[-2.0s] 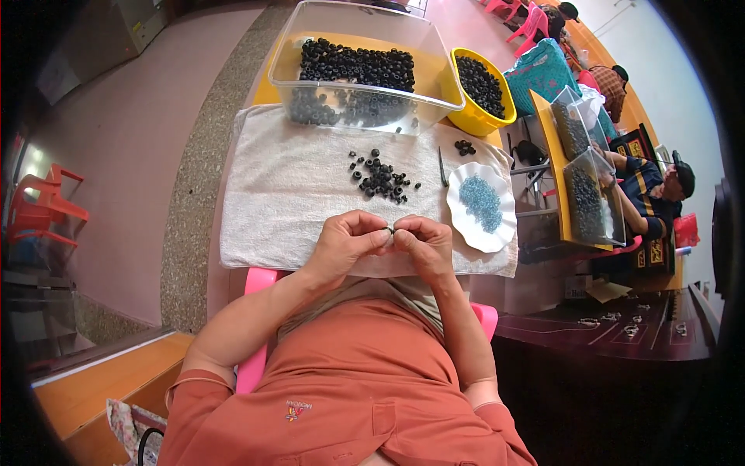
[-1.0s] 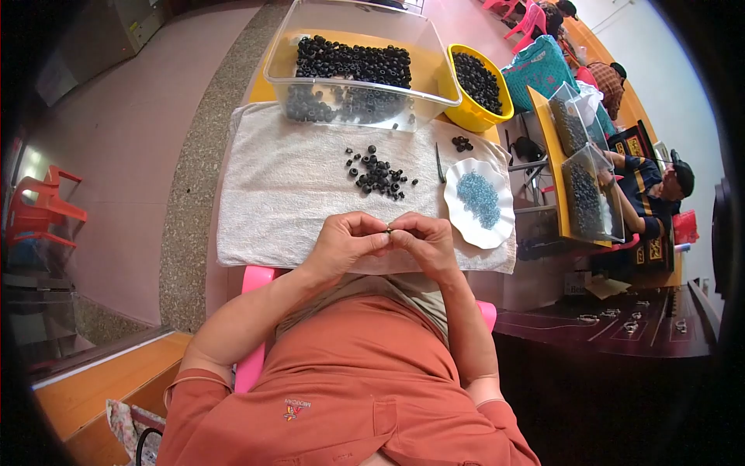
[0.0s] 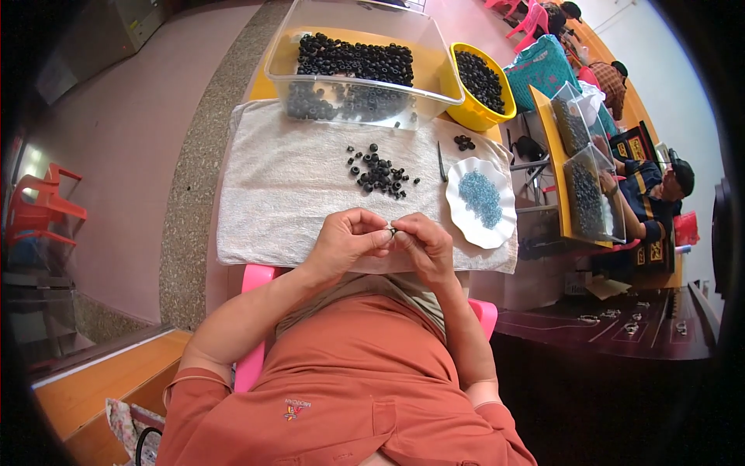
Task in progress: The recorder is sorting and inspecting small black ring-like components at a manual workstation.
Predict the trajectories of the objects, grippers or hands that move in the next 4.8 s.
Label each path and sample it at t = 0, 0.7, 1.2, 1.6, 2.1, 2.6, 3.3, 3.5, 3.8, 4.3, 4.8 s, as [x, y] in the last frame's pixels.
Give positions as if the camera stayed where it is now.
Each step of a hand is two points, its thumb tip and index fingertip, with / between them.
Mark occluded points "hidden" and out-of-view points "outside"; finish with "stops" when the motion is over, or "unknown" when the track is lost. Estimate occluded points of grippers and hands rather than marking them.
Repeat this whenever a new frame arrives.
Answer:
black ring-shaped cap: [392, 231] [394, 237] [394, 230] [391, 228] [388, 229] [391, 225] [391, 231] [393, 229] [391, 232] [486, 155] hidden
left hand: [386, 234]/[387, 227] [390, 240]/[389, 232] [385, 232]/[384, 225] [382, 227]/[382, 219] [381, 227]/[377, 217] [379, 218]/[384, 217] [383, 226]/[390, 232] stops
right hand: [399, 235]/[393, 225] [404, 243]/[401, 233] [394, 239]/[396, 222] [385, 237]/[391, 215] [382, 237]/[388, 217] [385, 233]/[397, 214] [386, 236]/[393, 222] [387, 235]/[395, 220] [387, 237]/[395, 221] [476, 160]/[488, 148] [494, 120]/[495, 117]

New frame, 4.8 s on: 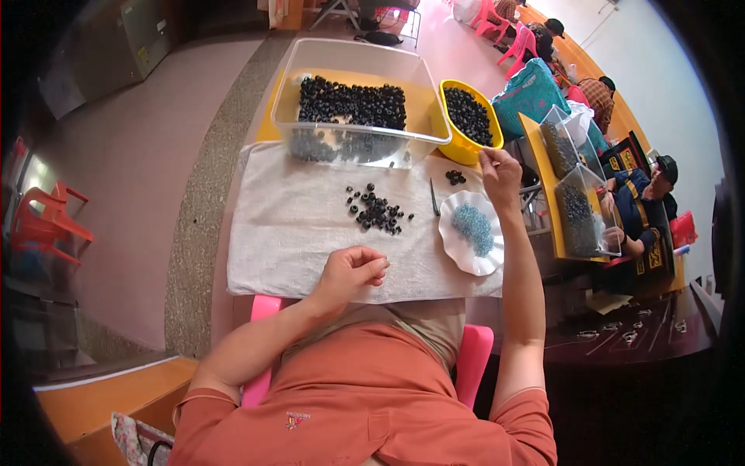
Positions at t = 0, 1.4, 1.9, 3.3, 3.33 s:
right hand: [482, 155]/[483, 152] [396, 229]/[398, 221] unknown

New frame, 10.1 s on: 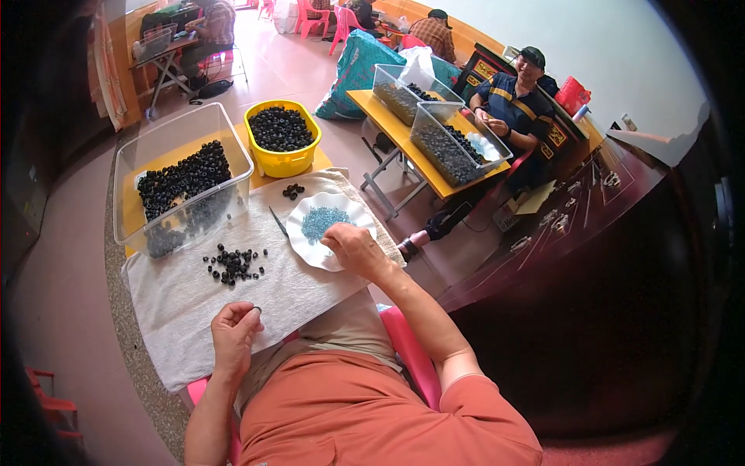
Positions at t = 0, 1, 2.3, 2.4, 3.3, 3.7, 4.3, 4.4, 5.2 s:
small black insert: hidden hidden hidden hidden [259, 274] [264, 270] [272, 282] [271, 284] [270, 303]
tiny blue bead: hidden [286, 269] [256, 310] [255, 308] hidden hidden hidden hidden hidden
right hand: [325, 242]/[331, 239] [289, 270]/[289, 270] [265, 317]/[258, 308] [265, 318]/[256, 305] [266, 276]/[265, 268] [272, 274]/[269, 268] [277, 284]/[271, 278] [277, 288]/[271, 282] [276, 305]/[271, 301]

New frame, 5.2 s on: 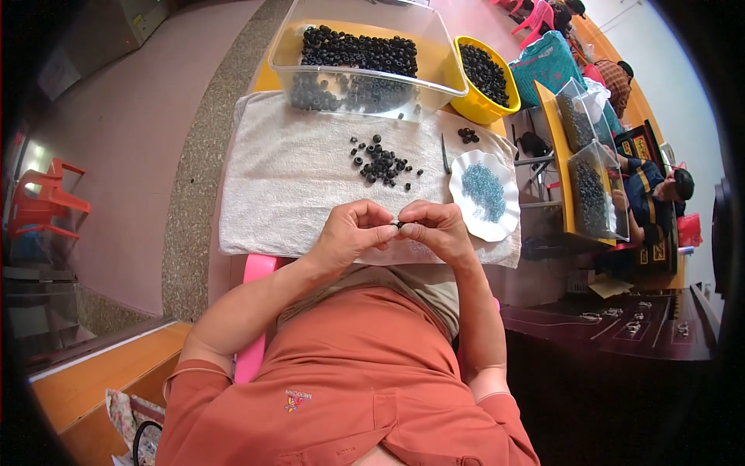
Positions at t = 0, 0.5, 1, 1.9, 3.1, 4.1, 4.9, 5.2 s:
left hand: [393, 230]/[392, 222] [394, 233]/[393, 222] [392, 232]/[390, 223] [389, 229]/[387, 219] [387, 216]/[386, 210] stops
right hand: [404, 230]/[401, 222] [402, 232]/[396, 223] [400, 233]/[396, 230] [388, 238]/[392, 217] [394, 229]/[405, 209] [398, 226]/[405, 207] [459, 137]/[460, 126] [416, 181]/[416, 173]

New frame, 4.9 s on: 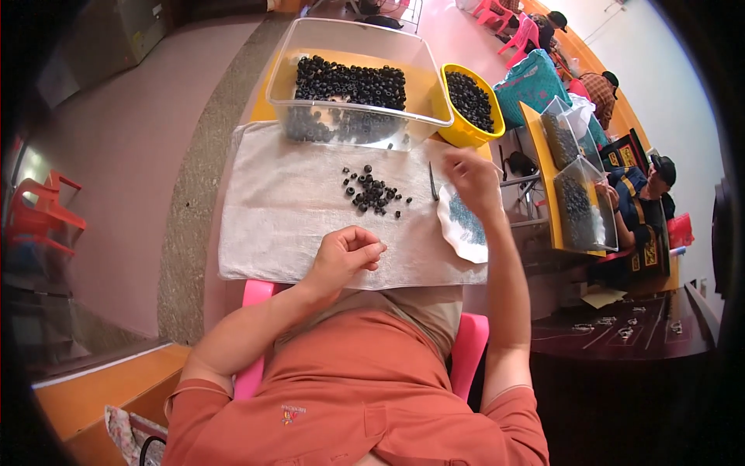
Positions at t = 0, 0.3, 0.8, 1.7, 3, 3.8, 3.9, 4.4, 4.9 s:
black ring-shaped cap: hidden hidden hidden [378, 207] [387, 250] stops
right hand: [450, 166]/[450, 155] [409, 209]/[408, 202] [390, 212]/[389, 200] [380, 216]/[381, 208] [384, 262]/[386, 245] [385, 267]/[383, 249] [385, 266]/[386, 250] [448, 246]/[447, 235] [468, 239]/[467, 241]

